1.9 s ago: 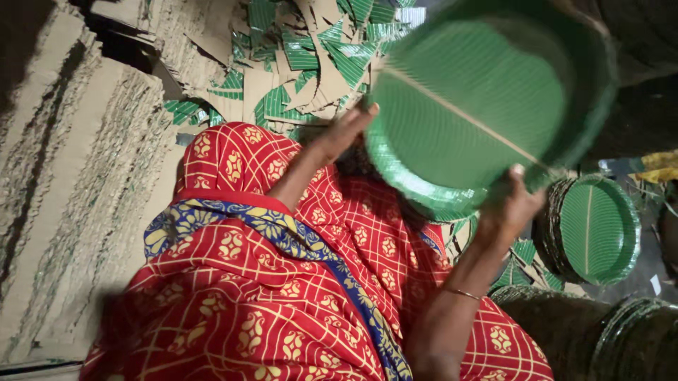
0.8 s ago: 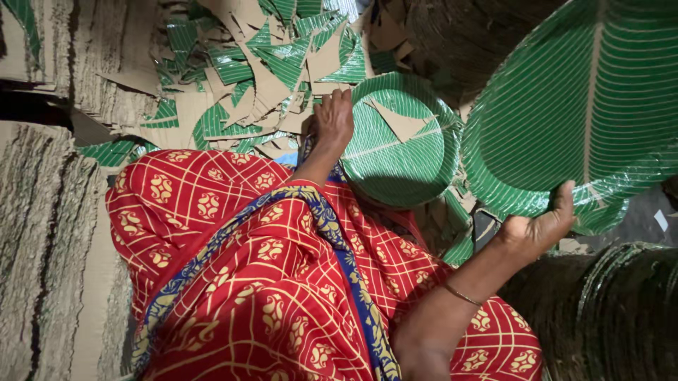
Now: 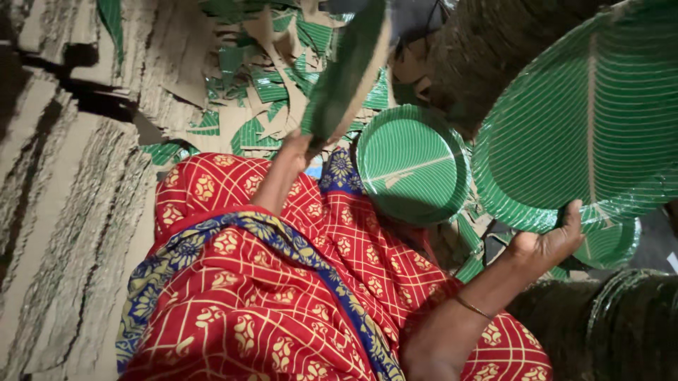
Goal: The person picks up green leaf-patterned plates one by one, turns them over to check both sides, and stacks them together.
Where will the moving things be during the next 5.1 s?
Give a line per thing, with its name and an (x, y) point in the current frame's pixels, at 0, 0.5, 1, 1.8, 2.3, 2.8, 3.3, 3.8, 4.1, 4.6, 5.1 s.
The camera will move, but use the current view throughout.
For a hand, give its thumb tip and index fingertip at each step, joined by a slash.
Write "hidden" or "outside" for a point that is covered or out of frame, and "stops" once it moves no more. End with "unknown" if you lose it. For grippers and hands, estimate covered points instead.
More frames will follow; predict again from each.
green leaf-patterned plate: (588, 119) (444, 132) (374, 176) (395, 149) (447, 153) (541, 110) (503, 118) (534, 116) (563, 126) (523, 89) (454, 76)
green leaf-patterned plate: (347, 69) (354, 70) (391, 85) (376, 91) (368, 94) (316, 63) (325, 53) (314, 51) (298, 81) (328, 56) (337, 117)
left hand: (315, 132)/(312, 124) (302, 116)/(286, 100) (304, 105)/(296, 87) (314, 121)/(330, 102) (307, 107)/(297, 94) (288, 121)/(288, 107) (297, 116)/(296, 104) (292, 122)/(291, 104) (287, 125)/(289, 112) (306, 134)/(305, 119) (309, 130)/(317, 125)
right hand: (579, 202)/(579, 193) (493, 176)/(497, 173) (453, 181)/(451, 161) (462, 166)/(467, 163) (512, 182)/(525, 169) (527, 191)/(530, 184) (509, 185)/(520, 174) (517, 190)/(525, 178) (517, 192)/(517, 187) (493, 178)/(502, 173) (460, 167)/(463, 161)

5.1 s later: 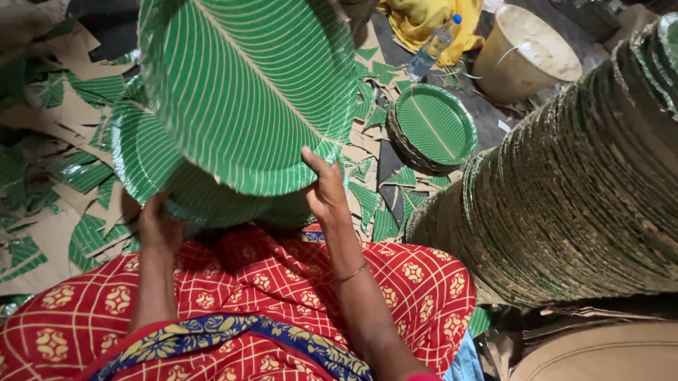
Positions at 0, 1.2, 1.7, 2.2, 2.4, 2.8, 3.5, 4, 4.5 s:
green leaf-patterned plate: (249, 79) (279, 78) (241, 82) (254, 78) (255, 77) (240, 88) (288, 69) (299, 64) (318, 57)
green leaf-patterned plate: (180, 167) (188, 151) (181, 176) (167, 163) (151, 145) (145, 158) (199, 152) (153, 122) (137, 131)
left hand: (161, 194)/(169, 184) (166, 198)/(169, 188) (164, 198)/(165, 187) (150, 195)/(160, 187) (155, 196)/(159, 185) (153, 194)/(163, 187) (134, 196)/(161, 181) (139, 199)/(155, 190) (145, 199)/(160, 189)
right hand: (306, 152)/(309, 144) (317, 152)/(317, 144) (300, 156)/(304, 145) (306, 153)/(310, 150) (308, 154)/(313, 152) (301, 157)/(306, 147) (329, 145)/(326, 136) (334, 145)/(333, 133) (345, 141)/(344, 132)

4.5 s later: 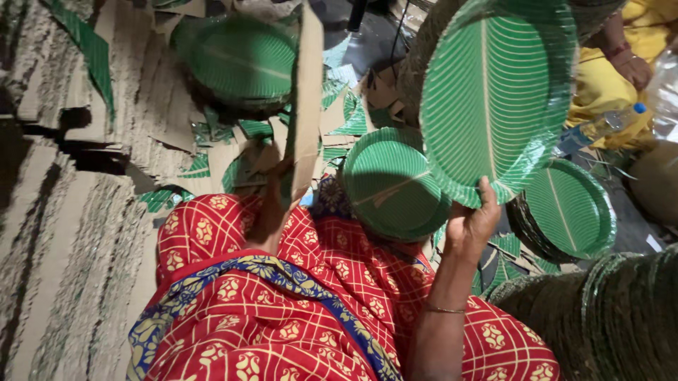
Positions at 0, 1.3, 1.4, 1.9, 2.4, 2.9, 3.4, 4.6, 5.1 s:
green leaf-patterned plate: (496, 97) (521, 97) (524, 103) (491, 130) (407, 121) (356, 166) (408, 99) (343, 145) (320, 141)
green leaf-patterned plate: (304, 106) (342, 122) (345, 115) (256, 75) (234, 46) (222, 52) (293, 131) (343, 149) (319, 144)
left hand: (285, 159)/(296, 156) (294, 151)/(292, 132) (294, 145)/(297, 129) (268, 149)/(275, 127) (184, 122)/(163, 98) (177, 130)/(156, 115) (236, 148)/(239, 136) (264, 152)/(279, 145) (269, 163)/(269, 153)
right hand: (485, 180)/(487, 172) (490, 177)/(508, 169) (494, 179)/(505, 165) (457, 167)/(472, 153) (472, 178)/(474, 159) (424, 170)/(423, 162) (442, 167)/(466, 156) (406, 177)/(427, 165) (435, 180)/(442, 173)

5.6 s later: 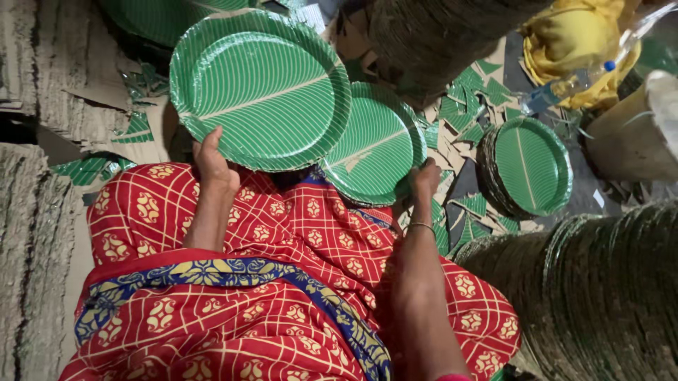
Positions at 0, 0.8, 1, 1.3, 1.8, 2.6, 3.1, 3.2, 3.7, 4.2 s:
green leaf-patterned plate: (261, 90) (251, 82) (254, 83) (305, 139) (303, 156) hidden hidden hidden hidden (360, 121)
green leaf-patterned plate: (261, 93) (252, 88) (256, 90) (308, 148) (310, 166) hidden hidden hidden hidden (277, 224)
green leaf-patterned plate: (371, 144) (429, 125) (451, 111) (500, 102) (439, 88) (300, 120) (297, 125) (296, 130) (306, 138) (236, 46)
left hand: (221, 131)/(207, 128) (209, 129)/(206, 118) (215, 134)/(208, 126) (246, 150)/(236, 125) (253, 156)/(246, 135) (195, 120)/(164, 89) (198, 126)/(179, 108) (197, 124)/(178, 111) (210, 120)/(190, 119) (161, 119)/(142, 109)
right hand: (414, 169)/(426, 163) (477, 162)/(492, 160) (481, 171)/(487, 166) (488, 179)/(497, 169) (440, 160)/(448, 152) (378, 142)/(383, 112) (385, 140)/(383, 114) (390, 141)/(379, 120) (412, 131)/(379, 118) (409, 145)/(410, 129)

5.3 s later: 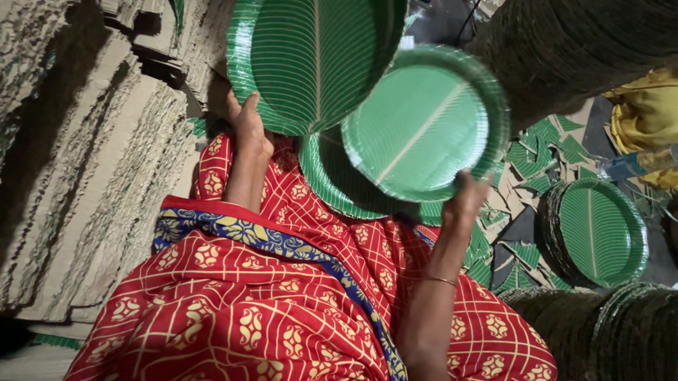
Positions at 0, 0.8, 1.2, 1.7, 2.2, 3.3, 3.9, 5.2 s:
green leaf-patterned plate: (426, 124) (395, 112) (353, 155) (356, 153) (353, 150) (335, 166) hidden hidden
green leaf-patterned plate: (462, 194) (462, 194) (462, 194) (462, 194) (443, 150) (417, 80) (361, 146) (358, 147)
left hand: (256, 94)/(240, 82) (311, 98)/(302, 81) (317, 111)/(302, 90) (311, 127)/(296, 100) (309, 126)/(296, 100) (302, 100)/(298, 109) (310, 125)/(300, 109) (309, 126)/(298, 110)
right hand: (460, 174)/(489, 161) (454, 164)/(477, 146) (454, 184)/(477, 177) (467, 201)/(482, 196) (490, 191)/(499, 194) (468, 172)/(511, 161) (464, 205)/(479, 208) (467, 202)/(476, 202)

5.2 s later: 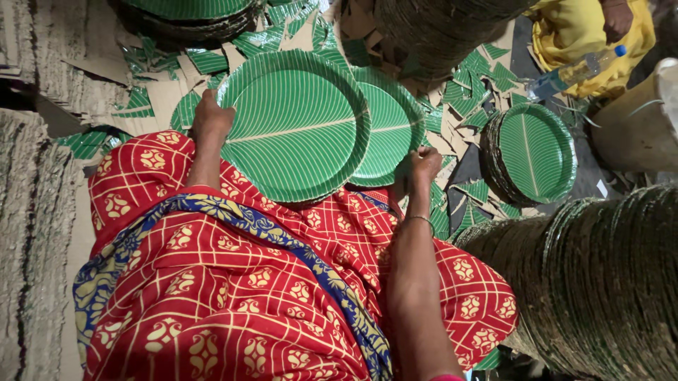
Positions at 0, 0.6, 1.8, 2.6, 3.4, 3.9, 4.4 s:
green leaf-patterned plate: (388, 127) (480, 87) (291, 123) (295, 126) (274, 137) stops
green leaf-patterned plate: hidden (388, 131) (388, 131) (505, 70) (475, 61) (388, 58) (364, 65)
green plate offcut: hidden hidden (385, 117) (412, 57) (286, 110) (283, 124) hidden
left hand: (232, 109)/(213, 92) (231, 110)/(213, 92) (227, 107)/(216, 91) (230, 95)/(214, 89) (286, 128)/(269, 93) (262, 123)/(262, 102) (268, 138)/(258, 110)
right hand: (413, 153)/(422, 151) (496, 149)/(526, 111) (411, 156)/(421, 151) (507, 151)/(558, 150) (484, 148)/(543, 132) (437, 132)/(484, 115) (411, 126)/(448, 100)

